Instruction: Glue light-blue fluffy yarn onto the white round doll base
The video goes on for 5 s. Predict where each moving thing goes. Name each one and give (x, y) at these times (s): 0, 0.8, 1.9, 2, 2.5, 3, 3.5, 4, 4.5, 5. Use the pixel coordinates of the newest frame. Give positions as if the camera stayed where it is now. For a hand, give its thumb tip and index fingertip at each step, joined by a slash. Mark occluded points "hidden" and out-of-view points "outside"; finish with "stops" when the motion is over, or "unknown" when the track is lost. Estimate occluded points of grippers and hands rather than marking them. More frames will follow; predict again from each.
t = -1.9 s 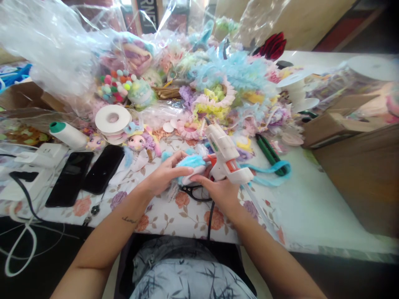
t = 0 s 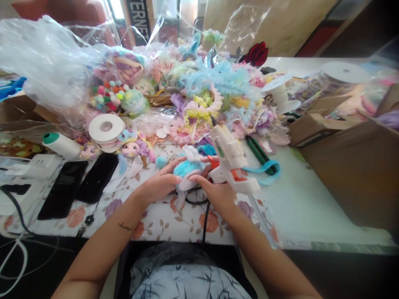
white hot glue gun with orange trigger: (230, 162) (225, 168) (226, 169) (226, 170) (223, 169) (218, 161) (197, 171) stops
white round doll base with light-blue yarn and lace: (189, 171) (182, 175) (180, 175) (181, 176) (175, 172) (157, 154) (151, 152) stops
left hand: (182, 178)/(186, 159) (186, 169)/(183, 172) (190, 178)/(194, 163) (190, 178)/(194, 165) (180, 164)/(175, 171) (155, 142)/(155, 151) (153, 142)/(155, 148) (156, 144)/(158, 145) stops
right hand: (191, 173)/(203, 175) (184, 178)/(197, 186) (189, 177)/(193, 184) (189, 178)/(193, 185) (187, 179)/(191, 180) (197, 173)/(193, 167) (183, 182)/(183, 186) (184, 181)/(184, 188) (184, 181)/(187, 190) (184, 183)/(188, 194)

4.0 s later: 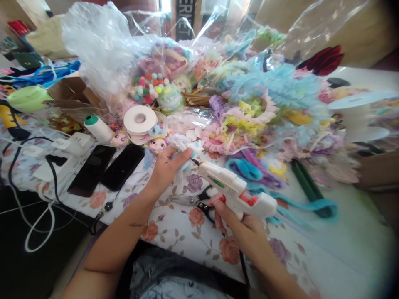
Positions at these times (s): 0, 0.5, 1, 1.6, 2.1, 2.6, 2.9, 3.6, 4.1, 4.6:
right hand: (215, 199)/(211, 204) (216, 199)/(215, 209) (214, 201)/(214, 213) (215, 201)/(214, 213) (215, 201)/(214, 213) (214, 202)/(214, 214) (214, 202)/(214, 214) (214, 200)/(218, 215) (215, 198)/(220, 216) (216, 199)/(216, 206)

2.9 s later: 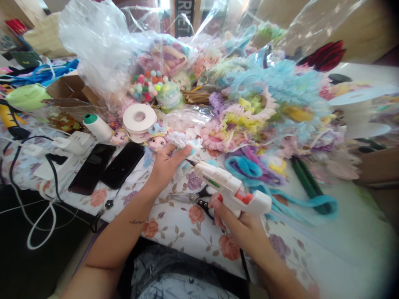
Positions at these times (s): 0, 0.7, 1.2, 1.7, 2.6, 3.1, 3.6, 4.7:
white hot glue gun with orange trigger: (229, 189) (232, 188) (234, 187) (230, 190) outside (398, 225) stops
white round doll base with light-blue yarn and lace: (185, 153) (184, 153) (184, 153) (185, 154) (197, 170) (198, 171) (203, 172) (209, 170)
left hand: (190, 146)/(190, 148) (191, 146)/(190, 149) (190, 146)/(190, 149) (187, 142)/(186, 144) (196, 153)/(192, 154) (200, 153)/(194, 156) (201, 153)/(202, 162) (207, 166)/(209, 169)
right hand: (214, 199)/(213, 211) (213, 197)/(217, 212) (214, 195)/(220, 213) (216, 196)/(215, 203) (382, 226)/(381, 236) (368, 235)/(371, 248) (193, 186)/(211, 162) (201, 188)/(216, 169)

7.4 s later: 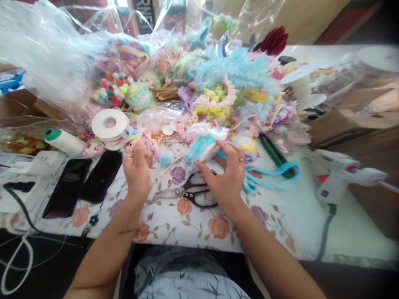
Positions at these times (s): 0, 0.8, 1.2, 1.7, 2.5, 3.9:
white round doll base with light-blue yarn and lace: (204, 147) (196, 155) (197, 154) (196, 158) (189, 161) (193, 161)
right hand: (196, 162)/(214, 141) (190, 171)/(202, 150) (192, 169)/(204, 151) (190, 169)/(196, 153) (186, 173)/(191, 156) (189, 173)/(193, 157)

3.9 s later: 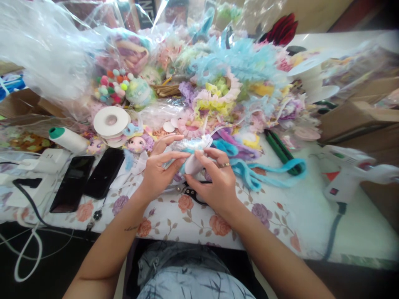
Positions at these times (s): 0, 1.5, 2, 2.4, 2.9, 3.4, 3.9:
left hand: (184, 158)/(192, 155) (178, 154)/(184, 149) (188, 161)/(195, 155) (182, 157)/(187, 146) (189, 163)/(194, 152) (181, 158)/(184, 159) (179, 158)/(185, 155)
right hand: (190, 170)/(194, 153) (190, 167)/(197, 147) (193, 168)/(199, 148) (190, 167)/(199, 147) (192, 166)/(203, 146) (182, 175)/(193, 153) (179, 176)/(193, 153)

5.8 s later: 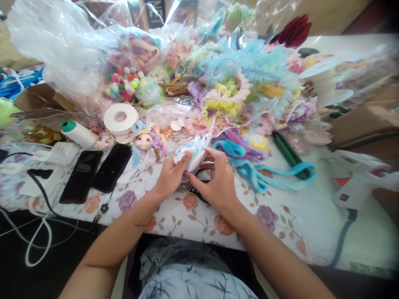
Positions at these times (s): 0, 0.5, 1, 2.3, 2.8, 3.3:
left hand: (192, 150)/(196, 153) (198, 158)/(197, 153) (185, 151)/(195, 144) (195, 156)/(193, 146) (184, 147)/(188, 147) (188, 147)/(194, 150)
right hand: (190, 171)/(203, 148) (196, 168)/(197, 151) (196, 168)/(200, 151) (196, 170)/(194, 157) (195, 169)/(198, 151) (194, 171)/(200, 151)

